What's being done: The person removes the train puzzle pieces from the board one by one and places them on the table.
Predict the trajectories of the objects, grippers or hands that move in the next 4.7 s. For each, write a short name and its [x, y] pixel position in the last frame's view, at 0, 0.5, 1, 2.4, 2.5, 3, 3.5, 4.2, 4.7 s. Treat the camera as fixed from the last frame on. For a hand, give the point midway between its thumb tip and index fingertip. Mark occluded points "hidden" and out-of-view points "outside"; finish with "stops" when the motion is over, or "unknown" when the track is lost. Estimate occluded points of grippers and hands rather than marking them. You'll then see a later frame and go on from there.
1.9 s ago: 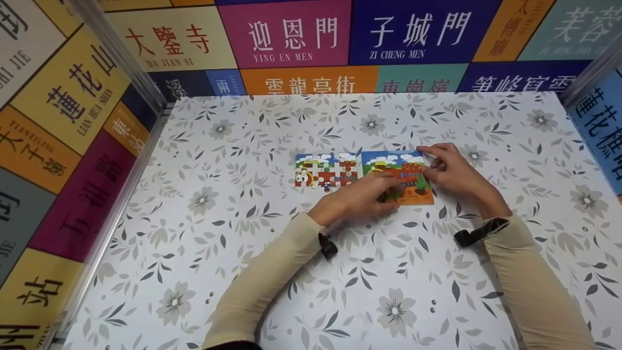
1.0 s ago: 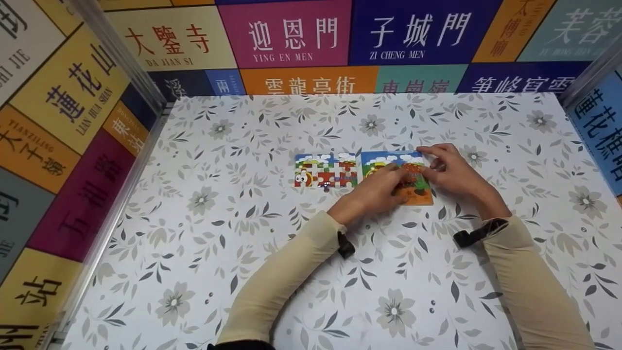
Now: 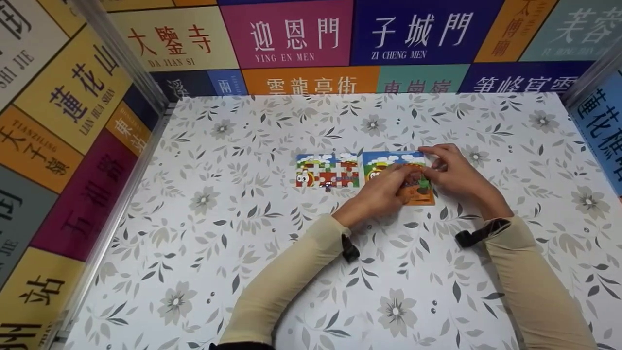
orange corner puzzle piece with narrow cactus: [422, 193] [421, 192] [421, 191] [421, 191] [421, 191] [422, 190] [417, 186] [379, 185] [355, 187]
left hand: [417, 180] [417, 181] [415, 181] [423, 184] [423, 184] [426, 184] [419, 183] [381, 182] [358, 185]

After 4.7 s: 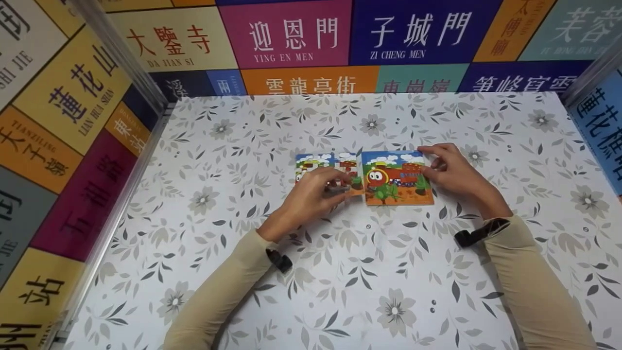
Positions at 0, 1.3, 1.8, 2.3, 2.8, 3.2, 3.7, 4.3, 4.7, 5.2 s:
orange corner puzzle piece with narrow cactus: [354, 187] [353, 201] stops
orange edge puzzle piece with train wheels: [399, 195] [399, 195] [399, 195] [399, 195] [399, 195] [399, 195] [399, 195] [399, 193] [397, 190] [391, 181]
left hand: [357, 185] [357, 200] [357, 196] [364, 190] [381, 187] [392, 186] [403, 182] [404, 182] [404, 180] [396, 174]

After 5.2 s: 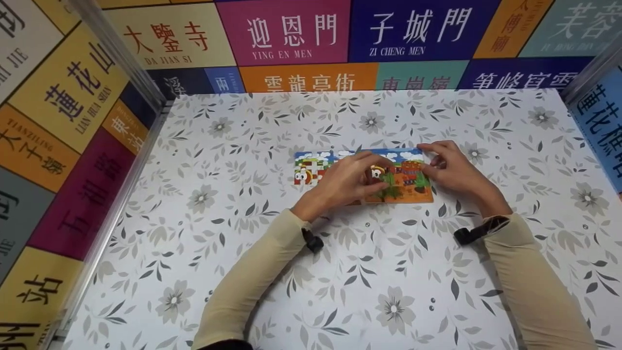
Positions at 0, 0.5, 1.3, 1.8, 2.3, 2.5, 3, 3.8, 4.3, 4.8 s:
orange edge puzzle piece with train wheels: [391, 179] [368, 172] [335, 187] [327, 195] [326, 197] [326, 197] [327, 198] hidden hidden hidden
left hand: [395, 172] [372, 166] [344, 181] [330, 191] [327, 198] [327, 197] [337, 192] [374, 185] [384, 187] [384, 188]

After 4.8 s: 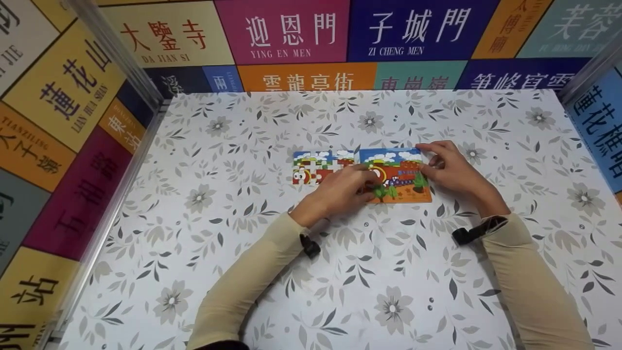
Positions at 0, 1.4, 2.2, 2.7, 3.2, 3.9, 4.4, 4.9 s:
orange corner puzzle piece with round green cactus: [378, 193] [377, 191] [362, 187] [358, 191] [359, 192] [359, 191] [350, 187] [343, 183]
left hand: [383, 188] [386, 182] [368, 177] [361, 181] [365, 186] [365, 181] [358, 178] [352, 173]

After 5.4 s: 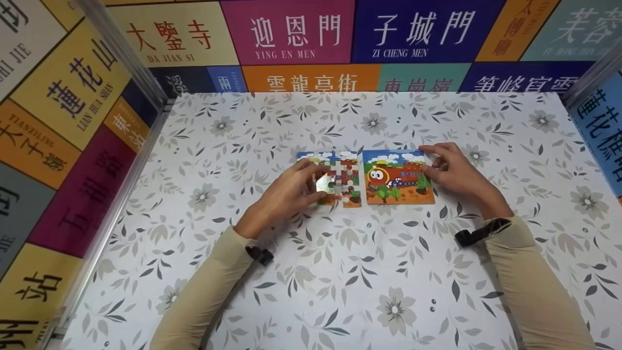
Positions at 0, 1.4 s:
orange corner puzzle piece with round green cactus: [324, 184] [303, 197]
left hand: [334, 177] [310, 194]

